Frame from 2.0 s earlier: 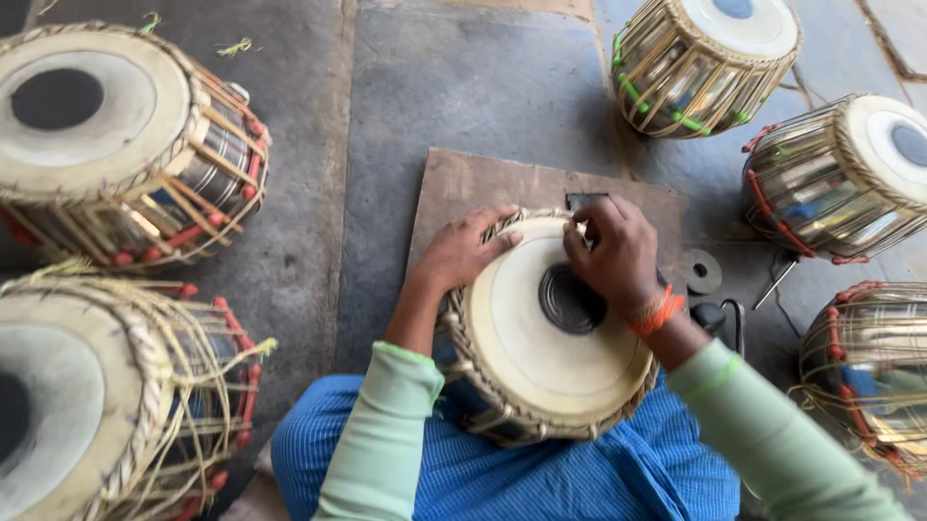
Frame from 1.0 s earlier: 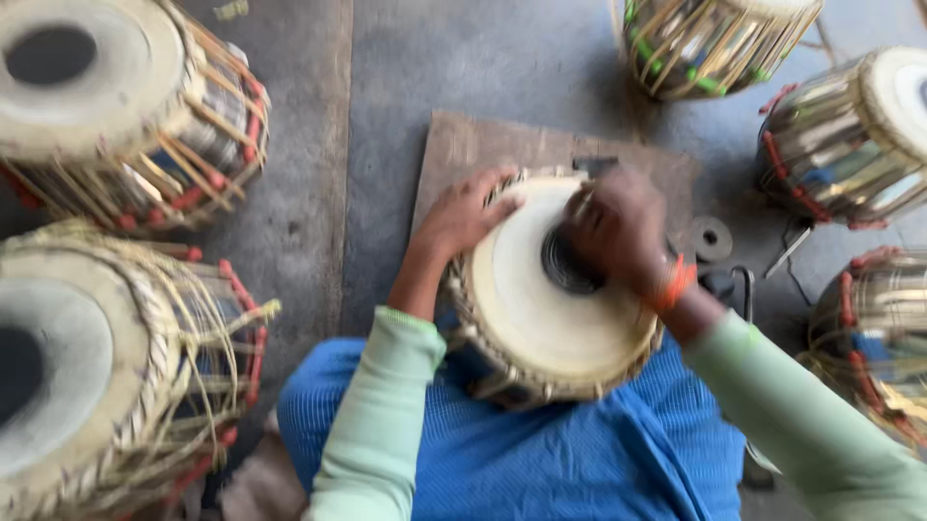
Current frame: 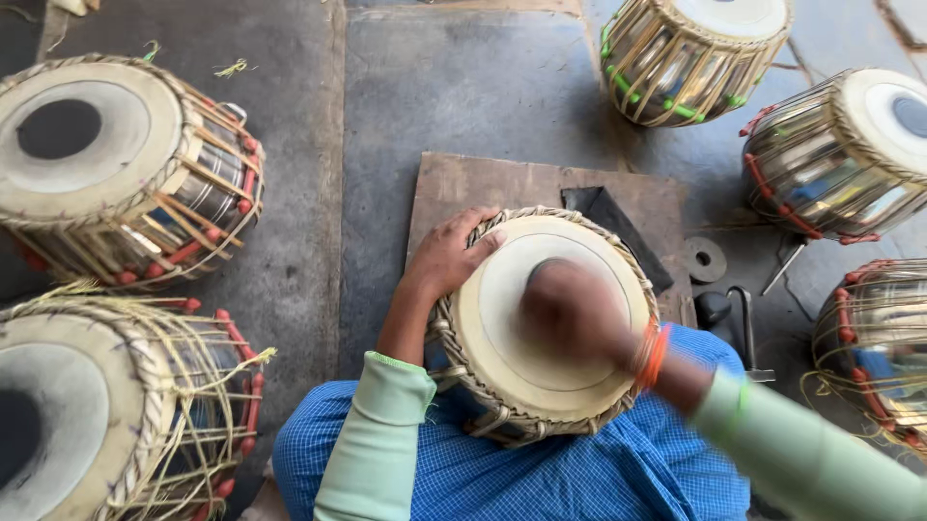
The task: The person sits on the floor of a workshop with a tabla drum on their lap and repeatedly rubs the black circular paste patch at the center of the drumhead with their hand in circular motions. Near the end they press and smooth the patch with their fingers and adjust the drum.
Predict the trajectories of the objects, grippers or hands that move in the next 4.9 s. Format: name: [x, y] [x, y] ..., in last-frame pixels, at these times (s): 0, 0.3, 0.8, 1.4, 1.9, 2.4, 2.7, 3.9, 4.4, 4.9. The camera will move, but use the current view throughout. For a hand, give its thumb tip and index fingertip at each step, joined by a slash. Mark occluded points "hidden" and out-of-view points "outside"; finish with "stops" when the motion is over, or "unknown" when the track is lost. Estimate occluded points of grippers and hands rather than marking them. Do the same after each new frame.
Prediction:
left hand: [502, 235]/[493, 209] [504, 235]/[495, 208] [502, 234]/[494, 208] [497, 240]/[489, 215] [494, 238]/[487, 212] [493, 238]/[483, 212] [490, 237]/[482, 214] [480, 233]/[484, 218] stops
right hand: [529, 298]/[542, 300] [534, 287]/[549, 286] [569, 273]/[573, 269] [528, 311]/[545, 314] [524, 320]/[547, 324] [551, 263]/[569, 272] [524, 293]/[541, 294] [481, 338]/[491, 333] [500, 277]/[504, 269] [498, 282]/[511, 279]

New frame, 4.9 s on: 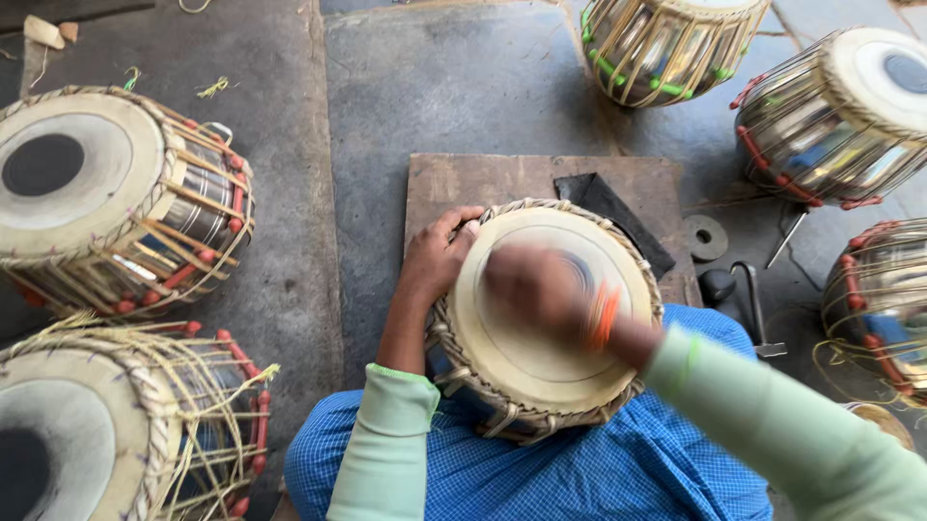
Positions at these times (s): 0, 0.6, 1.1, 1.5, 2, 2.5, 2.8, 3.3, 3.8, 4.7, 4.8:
tabla drum with cream head, black patch and blue shell: [545, 317] [547, 318] [543, 319] [547, 319] [553, 317] [564, 312] [562, 312] [550, 317] [554, 315] stops
right hand: [497, 279]/[510, 275] [496, 303]/[501, 298] [493, 248]/[503, 242] [494, 289]/[498, 278] [515, 242]/[522, 240] [503, 283]/[512, 282] [511, 269]/[523, 269] [502, 237]/[513, 240] [480, 297]/[499, 290] [522, 227]/[521, 231] [526, 206]/[530, 212]

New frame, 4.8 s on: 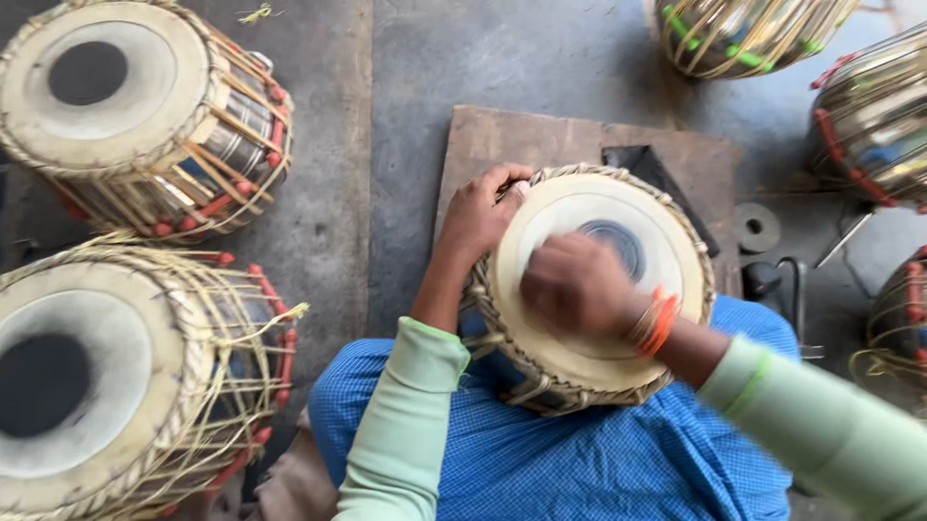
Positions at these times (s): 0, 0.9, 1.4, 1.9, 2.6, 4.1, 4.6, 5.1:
tabla drum with cream head, black patch and blue shell: [589, 287] [580, 290] [590, 285] [579, 288] [583, 289] [573, 291] stops
left hand: [522, 190]/[526, 174] [518, 188]/[520, 171] [526, 185]/[527, 169] [520, 187]/[520, 169] [521, 185]/[521, 171] [510, 188]/[510, 170] stops
right hand: [572, 172]/[576, 179] [543, 224]/[549, 220] [568, 232]/[583, 238] [580, 244]/[603, 251] [567, 278]/[581, 281] [583, 235]/[598, 241] [594, 203]/[602, 208] [572, 242]/[586, 243]

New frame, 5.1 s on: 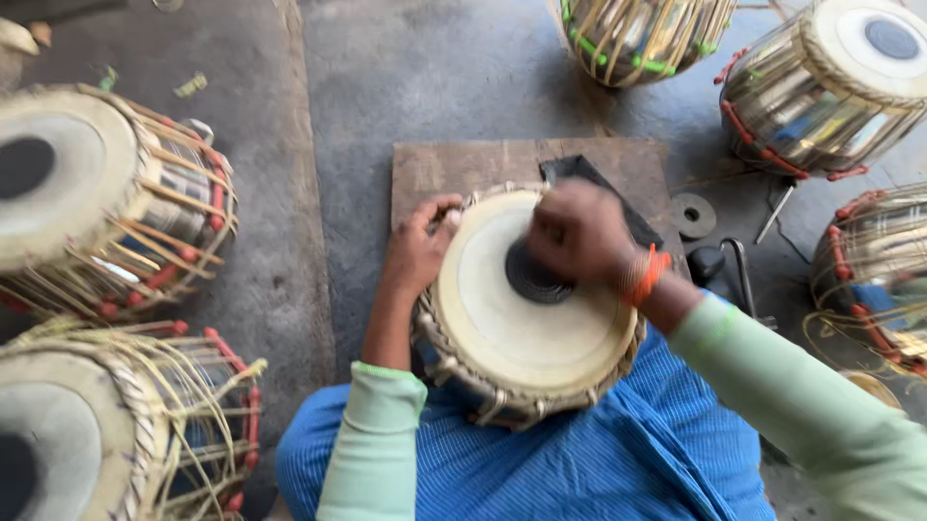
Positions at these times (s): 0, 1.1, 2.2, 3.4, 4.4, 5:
right hand: [520, 256]/[534, 255] [506, 304]/[530, 306] [482, 266]/[482, 261] [491, 229]/[497, 225] [502, 257]/[522, 255] [539, 241]/[557, 247]

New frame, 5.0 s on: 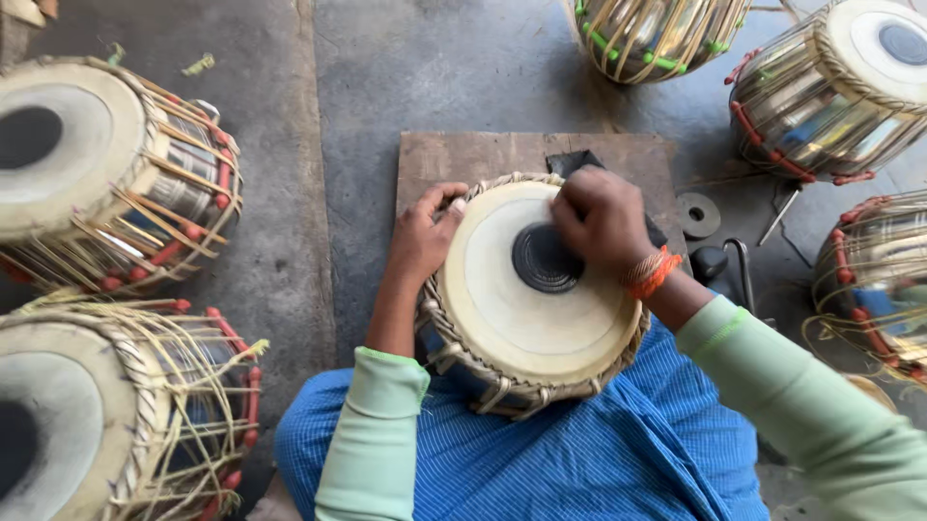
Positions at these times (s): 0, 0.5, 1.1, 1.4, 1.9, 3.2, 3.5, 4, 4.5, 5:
small black polishing stone: hidden hidden hidden hidden hidden hidden hidden [509, 187] [508, 329] [573, 215]
right hand: [544, 234]/[561, 240] [549, 214]/[567, 221] [511, 269]/[532, 268] [512, 260]/[535, 261] [523, 236]/[534, 242] [480, 266]/[492, 264] [476, 276]/[484, 269] [488, 227]/[492, 222] [522, 203]/[532, 205] [533, 237]/[554, 242]

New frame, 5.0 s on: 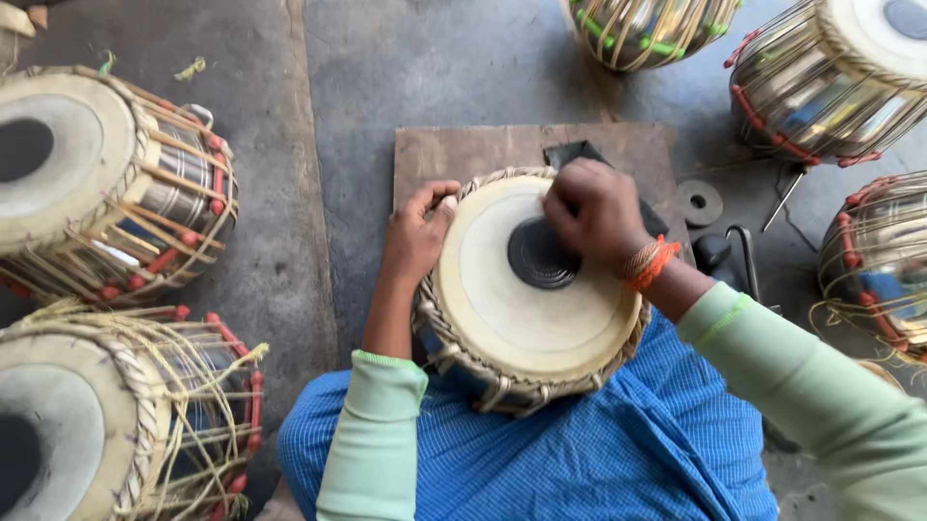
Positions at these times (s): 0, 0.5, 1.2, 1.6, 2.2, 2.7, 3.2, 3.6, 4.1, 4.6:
tabla drum with cream head, black patch and blue shell: [533, 291] [530, 291] [538, 288] [532, 292] [536, 290] [527, 293] [529, 290] [520, 292] [494, 290] [474, 287]
small black polishing stone: [571, 207] hidden hidden hidden hidden hidden hidden hidden [486, 253] hidden
left hand: [450, 198]/[451, 182] [448, 204]/[450, 193] [451, 200]/[454, 189] [450, 203]/[451, 189] [450, 201]/[452, 188] [445, 202]/[447, 188] [443, 203]/[447, 188] [440, 204]/[441, 189] [498, 266]/[474, 219] [478, 198]/[479, 198]
right hand: [531, 231]/[553, 235] [523, 286]/[534, 276] [494, 192]/[504, 196] [483, 202]/[487, 201] [544, 209]/[556, 216] [527, 239]/[544, 235] [480, 205]/[481, 201] [516, 220]/[525, 220] [485, 222]/[478, 190] [556, 249]/[572, 210]

